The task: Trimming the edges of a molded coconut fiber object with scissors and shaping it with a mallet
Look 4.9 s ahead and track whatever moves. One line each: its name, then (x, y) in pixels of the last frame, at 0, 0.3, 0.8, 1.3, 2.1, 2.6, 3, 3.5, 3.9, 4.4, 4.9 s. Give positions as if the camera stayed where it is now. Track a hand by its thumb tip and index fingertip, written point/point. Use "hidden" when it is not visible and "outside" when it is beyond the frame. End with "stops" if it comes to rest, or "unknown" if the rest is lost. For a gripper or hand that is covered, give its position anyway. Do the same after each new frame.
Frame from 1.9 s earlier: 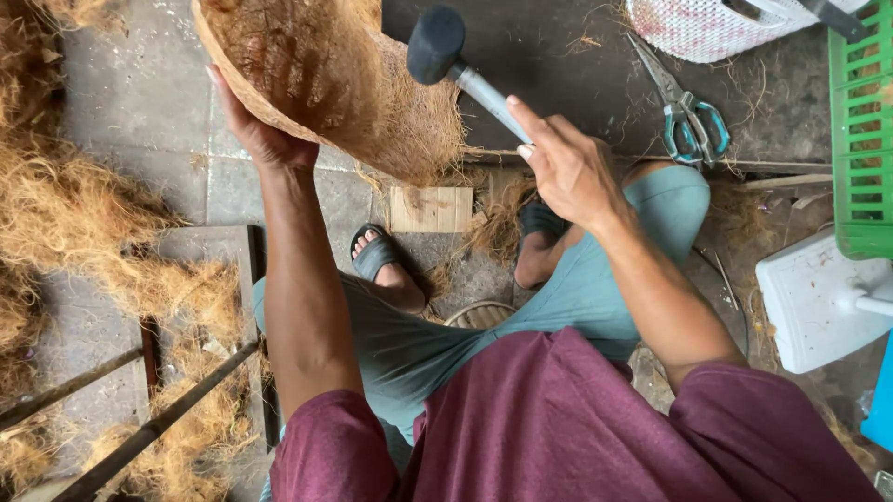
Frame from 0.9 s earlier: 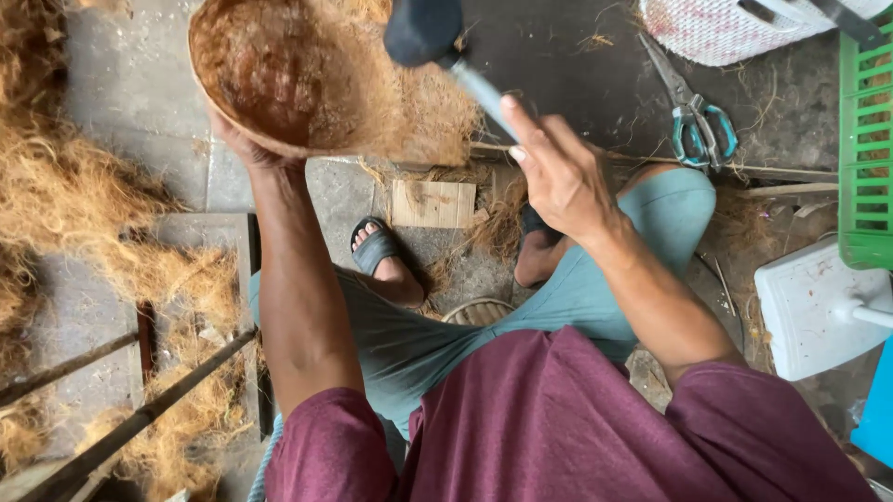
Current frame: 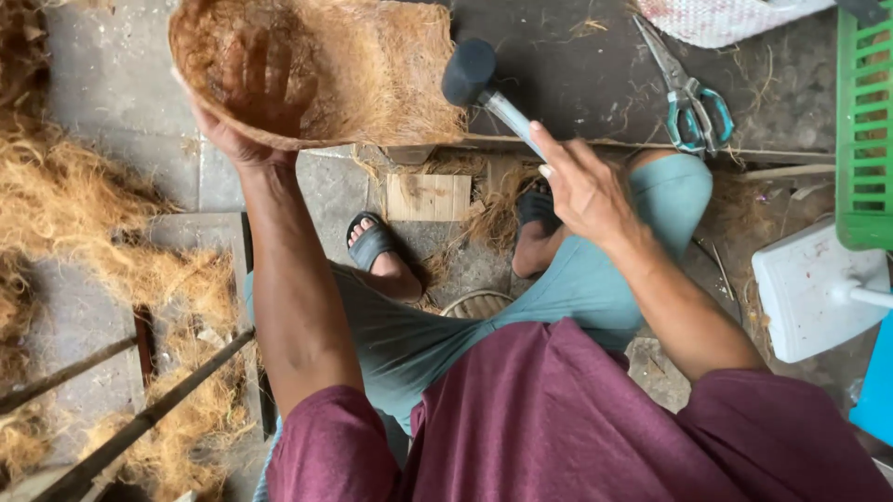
molded coconut fiber piece: (314, 75) (331, 76) (320, 79) (314, 80) (317, 92) (330, 72) (436, 56) (476, 75) (506, 80) (462, 162) (456, 193)
rubber mallet: (513, 120) (515, 115) (487, 123) (479, 113) (481, 117) (585, 57) (601, 52) stops
left hand: (176, 78)/(256, 34) (187, 73)/(256, 59) (156, 97)/(225, 46) (176, 75)/(246, 51) (178, 76)/(240, 42) (193, 74)/(260, 48) (462, 185)/(380, 75) (500, 194)/(419, 124) (510, 222)/(435, 144) (497, 185)/(427, 104) (449, 202)/(406, 143)
right hand: (548, 171)/(530, 137) (558, 160)/(539, 119) (523, 167)/(509, 124) (525, 160)/(503, 115) (524, 159)/(511, 121) (583, 94)/(600, 40) (557, 81)/(515, 41) (543, 133)/(539, 87) (552, 137)/(558, 73) (503, 238)/(497, 206) (561, 176)/(559, 140)

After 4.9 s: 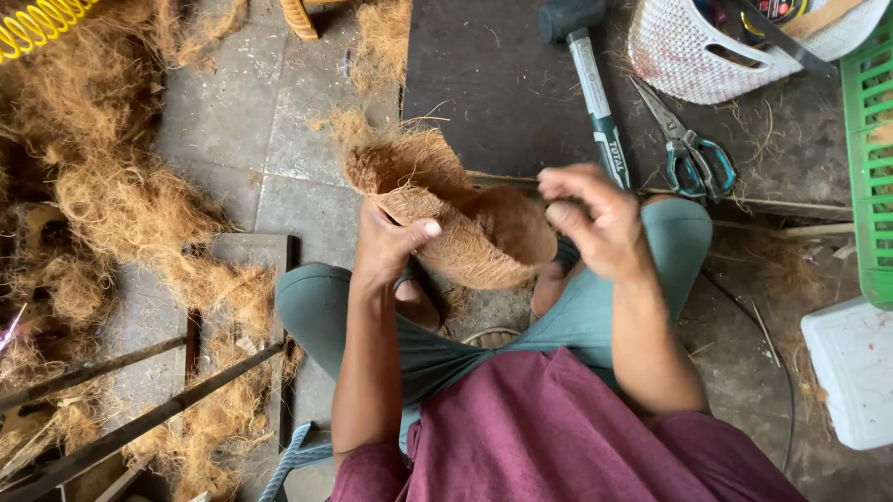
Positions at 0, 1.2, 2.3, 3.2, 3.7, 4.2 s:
molded coconut fiber piece: (453, 216) (456, 213) (469, 227) (470, 225) (477, 220) (467, 210)
left hand: (445, 223)/(415, 173) (459, 196)/(422, 155) (431, 178)/(435, 172) (476, 195)/(461, 179) (471, 188)/(455, 173) (465, 187)/(431, 162)
right hand: (546, 207)/(544, 175) (451, 173)/(468, 171) (466, 174)/(489, 149) (484, 169)/(504, 149) (681, 180)/(697, 151) (489, 222)/(486, 181)

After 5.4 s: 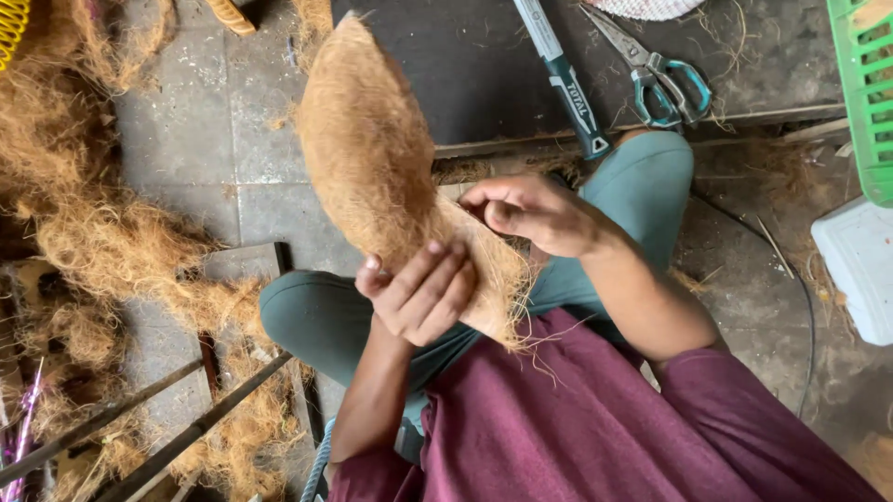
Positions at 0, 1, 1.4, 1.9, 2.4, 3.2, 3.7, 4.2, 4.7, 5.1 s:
molded coconut fiber piece: (391, 181) (401, 138) (410, 150) (415, 158) (404, 154) (386, 195) (398, 204) (397, 201) (387, 204) (383, 206)
left hand: (439, 278)/(474, 272) (432, 207)/(404, 180) (437, 201)/(406, 179) (433, 200)/(424, 187) (411, 212)/(431, 200) (385, 205)/(354, 185) (387, 193)/(352, 179) (396, 195)/(351, 178) (389, 204)/(343, 185) (390, 202)/(341, 189)
right hand: (494, 210)/(462, 222) (445, 173)/(447, 139) (439, 172)/(471, 177) (436, 165)/(464, 170) (459, 159)/(454, 149) (420, 190)/(412, 166) (441, 204)/(423, 176) (444, 205)/(443, 191) (453, 207)/(459, 208) (451, 206)/(455, 203)

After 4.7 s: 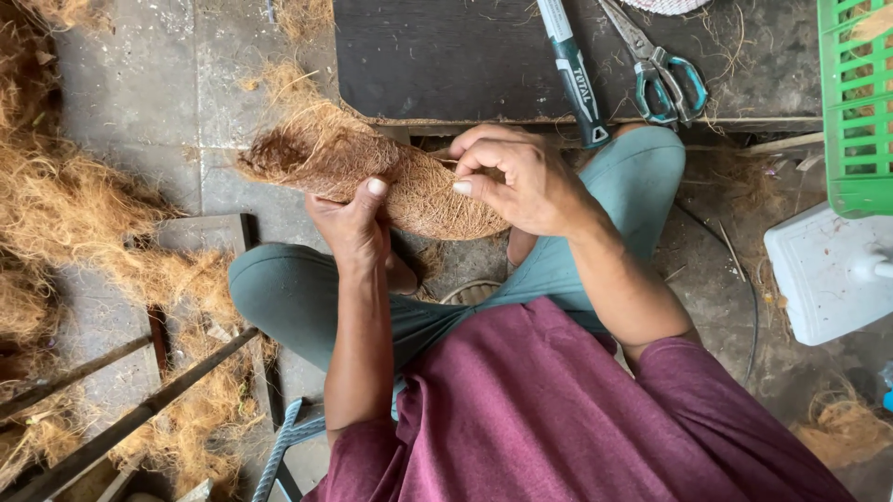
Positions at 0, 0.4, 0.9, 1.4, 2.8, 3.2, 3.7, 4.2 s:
molded coconut fiber piece: (384, 174) (380, 175) (387, 177) (399, 184) (415, 191) (418, 195) stops
left hand: (384, 175)/(333, 150) (386, 173)/(331, 155) (389, 165)/(345, 152) (399, 168)/(363, 158) (378, 161)/(354, 152) (386, 171)/(363, 161) (392, 161)/(380, 151) (413, 142)/(410, 137)
right hand: (458, 181)/(464, 183) (455, 180)/(460, 177) (456, 176)/(460, 179) (437, 167)/(429, 144) (452, 131)/(432, 135) (432, 175)/(432, 165) (423, 153)/(445, 163) (651, 95)/(654, 67)

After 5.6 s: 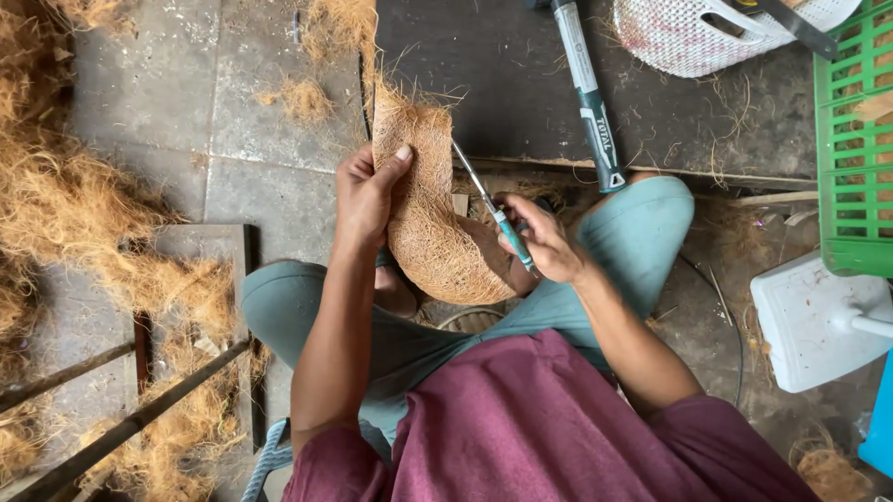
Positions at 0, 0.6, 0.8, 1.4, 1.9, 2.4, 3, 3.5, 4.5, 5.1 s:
molded coconut fiber piece: (430, 209) (435, 215) (435, 217) (437, 224) (437, 225) (440, 225) (434, 225) (434, 224) (439, 228) (444, 236)
left hand: (411, 148)/(407, 160) (421, 163)/(416, 161) (418, 155)/(415, 164) (423, 155)/(422, 160) (426, 152)/(424, 161) (427, 156)/(430, 160) (416, 158)/(419, 164) (400, 156)/(407, 175) (396, 154)/(397, 162) (417, 157)/(417, 168)
right hand: (498, 241)/(499, 209) (494, 235)/(495, 196) (496, 233)/(496, 192) (496, 239)/(495, 191) (495, 238)/(488, 191) (496, 240)/(486, 200) (494, 241)/(487, 195) (496, 242)/(491, 201) (506, 241)/(497, 200) (509, 236)/(502, 202)

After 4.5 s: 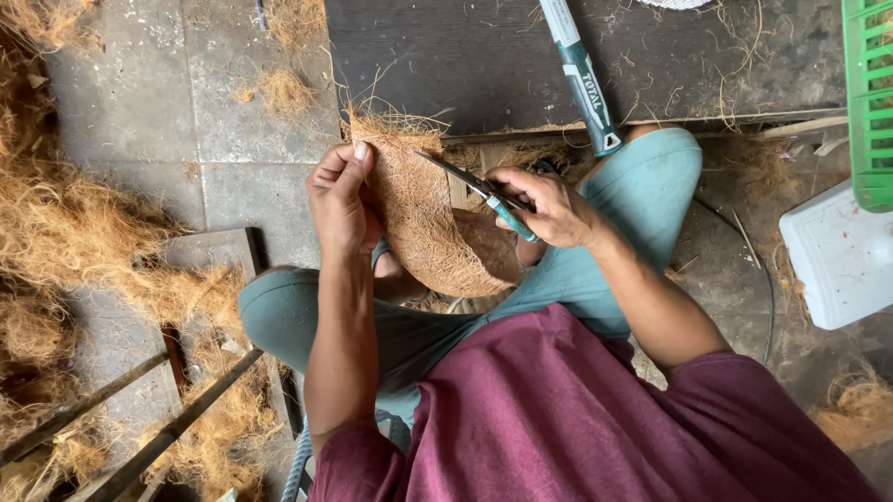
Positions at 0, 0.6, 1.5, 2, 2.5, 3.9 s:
molded coconut fiber piece: (423, 220) (428, 229) (430, 230) (431, 233) (427, 234) (434, 246)
left hand: (366, 148)/(369, 157) (388, 149)/(390, 161) (424, 160)/(424, 175) (426, 164)/(424, 179) (426, 167)/(423, 184) (437, 177)/(430, 193)
right hand: (496, 224)/(483, 181) (499, 218)/(489, 181) (512, 215)/(499, 185) (513, 211)/(501, 184) (512, 215)/(500, 183) (502, 207)/(493, 181)

